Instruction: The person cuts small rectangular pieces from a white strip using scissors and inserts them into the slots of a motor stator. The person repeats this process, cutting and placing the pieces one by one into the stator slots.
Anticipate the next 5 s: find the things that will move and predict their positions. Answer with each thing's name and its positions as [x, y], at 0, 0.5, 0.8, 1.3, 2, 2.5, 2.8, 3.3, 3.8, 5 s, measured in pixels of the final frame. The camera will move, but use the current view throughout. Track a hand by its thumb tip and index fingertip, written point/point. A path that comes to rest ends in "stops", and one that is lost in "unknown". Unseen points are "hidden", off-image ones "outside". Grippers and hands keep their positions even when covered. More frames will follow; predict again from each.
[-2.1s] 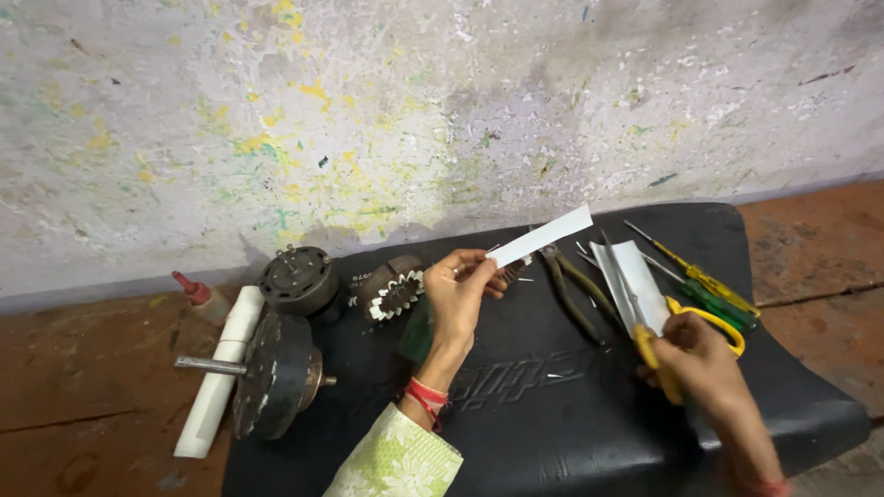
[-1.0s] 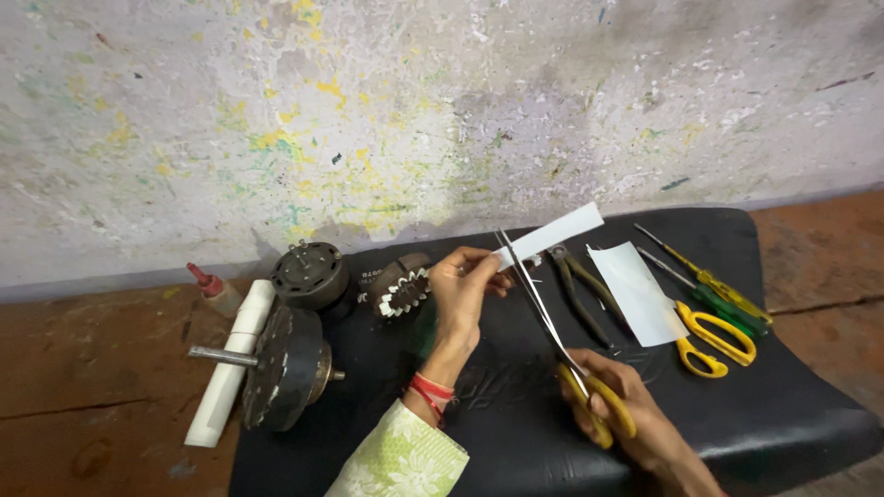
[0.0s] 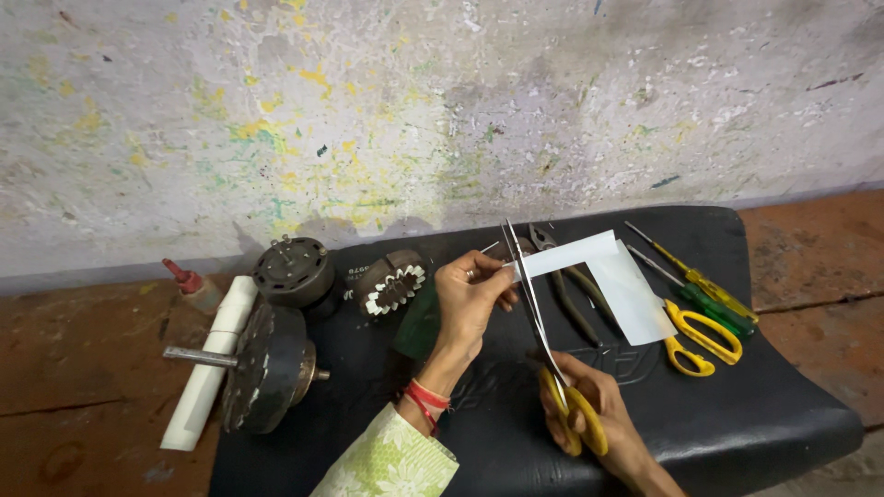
large yellow-handled scissors: [547, 353] [550, 358] [549, 359] [554, 359] [553, 359] [568, 357] [609, 340] [589, 348] [583, 348] [552, 356]
white paper strip: [564, 257] [574, 262] [579, 262] [583, 261] [582, 250] [580, 281] [565, 319] [548, 268] [507, 213] [564, 261]
left hand: [511, 269]/[507, 273] [517, 274]/[515, 277] [517, 274]/[515, 277] [524, 274]/[525, 273] [520, 271]/[516, 276] [523, 275]/[517, 277] [542, 295]/[525, 297] [510, 266]/[513, 253] [463, 241]/[461, 232] [515, 271]/[514, 263]
right hand: [574, 417]/[532, 354] [572, 426]/[534, 361] [569, 427]/[538, 365] [569, 436]/[544, 368] [575, 431]/[540, 368] [633, 431]/[548, 361] [661, 396]/[582, 337] [635, 414]/[569, 348] [599, 417]/[566, 347] [587, 421]/[534, 359]

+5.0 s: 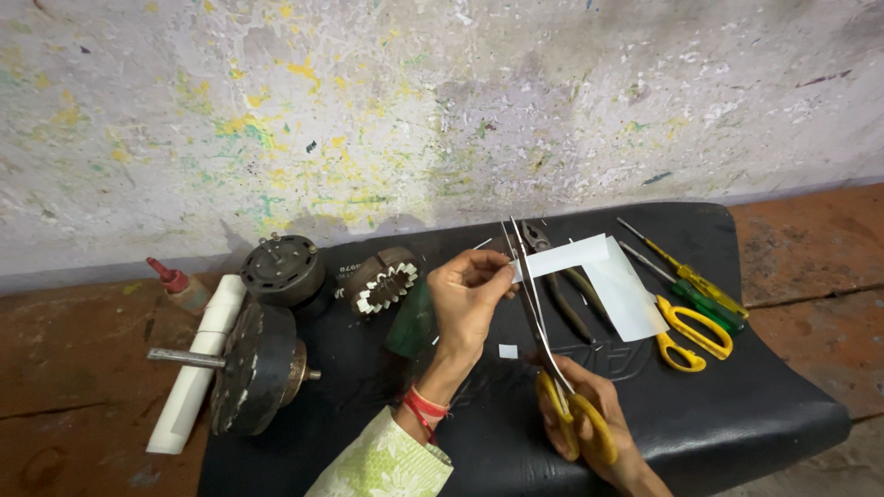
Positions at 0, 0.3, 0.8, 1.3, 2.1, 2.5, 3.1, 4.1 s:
large yellow-handled scissors: [547, 353] [545, 353] [545, 355] [547, 356] [552, 353] [551, 350] [548, 350] [576, 345]
white paper strip: [559, 258] [560, 261] [559, 262] [564, 262] [568, 260] [572, 258] [557, 265] [557, 307]
left hand: [510, 268]/[509, 260] [510, 269]/[510, 260] [511, 270]/[511, 264] [514, 272]/[514, 265] [514, 269]/[523, 255] [515, 270]/[525, 254] [512, 269]/[521, 255] [528, 284]/[519, 266]
right hand: [584, 419]/[529, 357] [582, 426]/[530, 359] [580, 423]/[529, 358] [575, 428]/[530, 359] [584, 419]/[536, 357] [590, 415]/[536, 359] [585, 412]/[535, 356] [630, 410]/[553, 345]

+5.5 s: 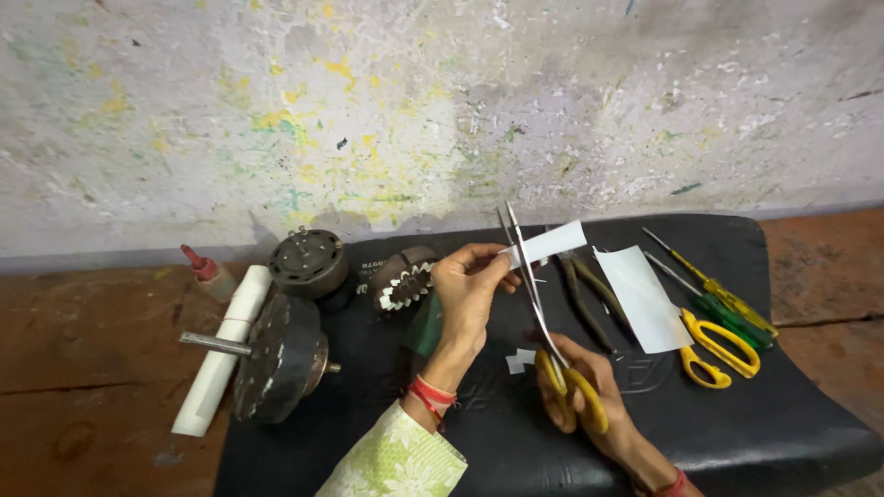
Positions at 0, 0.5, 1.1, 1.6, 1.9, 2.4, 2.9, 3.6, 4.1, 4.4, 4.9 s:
large yellow-handled scissors: [544, 334] [546, 337] [548, 338] [546, 339] [546, 340] [547, 341] [553, 335] [549, 335] [550, 334] [556, 332] [592, 314]
white paper strip: [546, 244] [555, 253] [559, 253] [559, 256] [561, 255] [554, 252] [555, 248] [559, 251] [553, 262] [530, 305] [544, 332]
left hand: [507, 255]/[510, 249] [511, 261]/[515, 257] [515, 263]/[517, 261] [518, 265]/[520, 261] [519, 266]/[520, 262] [518, 264]/[519, 262] [521, 259]/[518, 237] [510, 253]/[524, 241] [510, 257]/[523, 240] [527, 271]/[528, 240] [548, 301]/[570, 279]
right hand: [570, 393]/[528, 335] [585, 409]/[527, 340] [583, 404]/[526, 342] [580, 406]/[526, 345] [575, 411]/[529, 346] [562, 411]/[531, 346] [597, 382]/[535, 344] [598, 386]/[530, 344] [614, 382]/[529, 341] [622, 385]/[533, 336] [645, 365]/[567, 318]

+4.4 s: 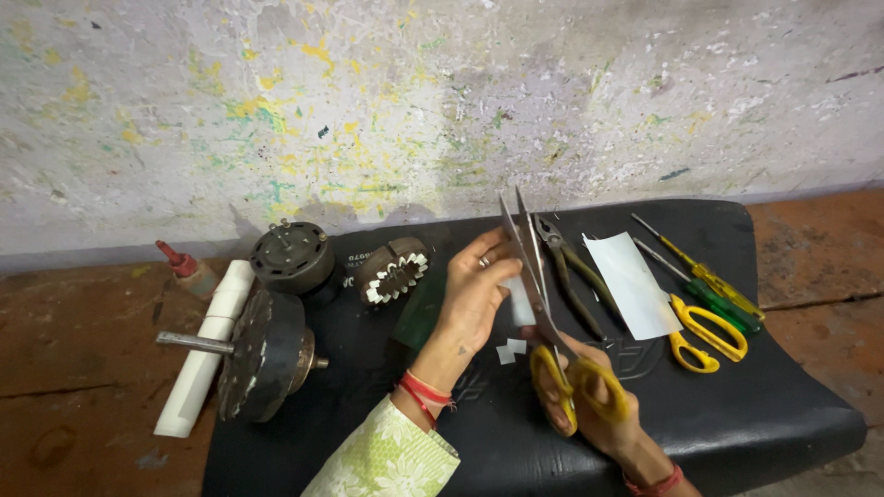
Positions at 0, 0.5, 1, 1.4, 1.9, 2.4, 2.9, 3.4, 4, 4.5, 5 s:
large yellow-handled scissors: [546, 326] [582, 307] [584, 305] [584, 307] [574, 311] [558, 321] [553, 323] [530, 327] stops
white paper strip: [519, 300] [534, 326] [523, 289] [513, 259] [501, 219] [490, 211] [488, 216] [523, 242] [536, 249] stops
left hand: [516, 265]/[517, 233] [538, 295]/[559, 272] [526, 333]/[540, 317] [534, 292]/[531, 286] [475, 239]/[477, 231] [467, 234]/[466, 226] [461, 232]/[459, 221] [491, 244]/[493, 233] [504, 254]/[505, 245] stops
right hand: [613, 379]/[523, 331] [635, 358]/[557, 311] [637, 361]/[561, 306] [634, 360]/[562, 306] [618, 362]/[552, 310] [601, 369]/[536, 324] [591, 381]/[532, 328] [561, 395]/[514, 335] [575, 398]/[516, 334] [570, 398]/[517, 337] [566, 401]/[515, 338]

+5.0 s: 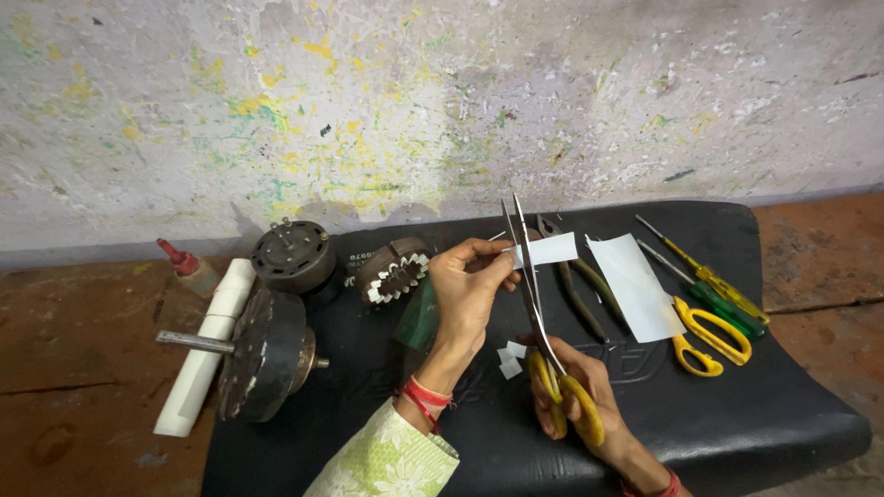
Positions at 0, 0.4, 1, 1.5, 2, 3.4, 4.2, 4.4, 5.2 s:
large yellow-handled scissors: [539, 333] [539, 332] [540, 331] [541, 329] [539, 329] [576, 316] [539, 329] stops
white paper strip: [544, 250] [546, 250] [539, 244] [542, 243] [534, 247] [530, 261] [477, 218] [501, 228] [503, 234]
left hand: [511, 256]/[513, 247] [512, 255]/[514, 246] [504, 248]/[505, 221] [505, 250]/[514, 236] [503, 247]/[515, 235] [511, 259]/[508, 242] [457, 229]/[451, 225] [480, 237]/[474, 233] [485, 244]/[479, 226]
right hand: [569, 403]/[518, 339] [566, 402]/[522, 340] [580, 396]/[526, 344] [589, 387]/[523, 339] [585, 390]/[525, 339] [622, 373]/[550, 316] [572, 397]/[522, 337] stops

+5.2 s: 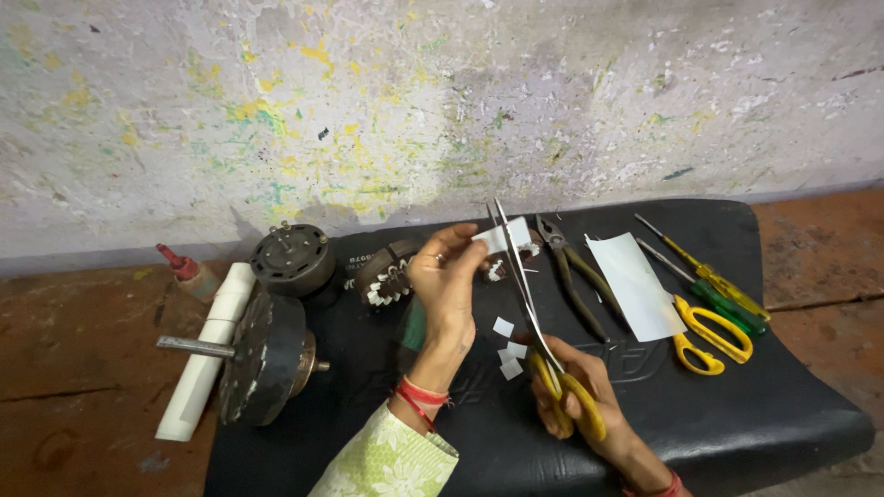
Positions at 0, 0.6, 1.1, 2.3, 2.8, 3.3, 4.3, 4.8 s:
large yellow-handled scissors: [533, 331] [557, 323] [553, 323] [550, 325] [531, 331] [538, 333] stops
white paper strip: [501, 236] [482, 243] [480, 242] [490, 238] [490, 238] [515, 256] [520, 258] [522, 259]
left hand: [483, 246]/[477, 228] [483, 248]/[464, 213] [479, 238]/[474, 220] [487, 242]/[491, 229] [487, 239]/[485, 229] [508, 257]/[511, 248] [513, 257]/[516, 251] [516, 258]/[520, 253]
right hand: [567, 399]/[521, 342] [589, 378]/[534, 327] [584, 380]/[532, 327] [581, 382]/[529, 326] [554, 405]/[519, 339] [565, 405]/[522, 337] [569, 413]/[518, 341] [564, 413]/[518, 347]

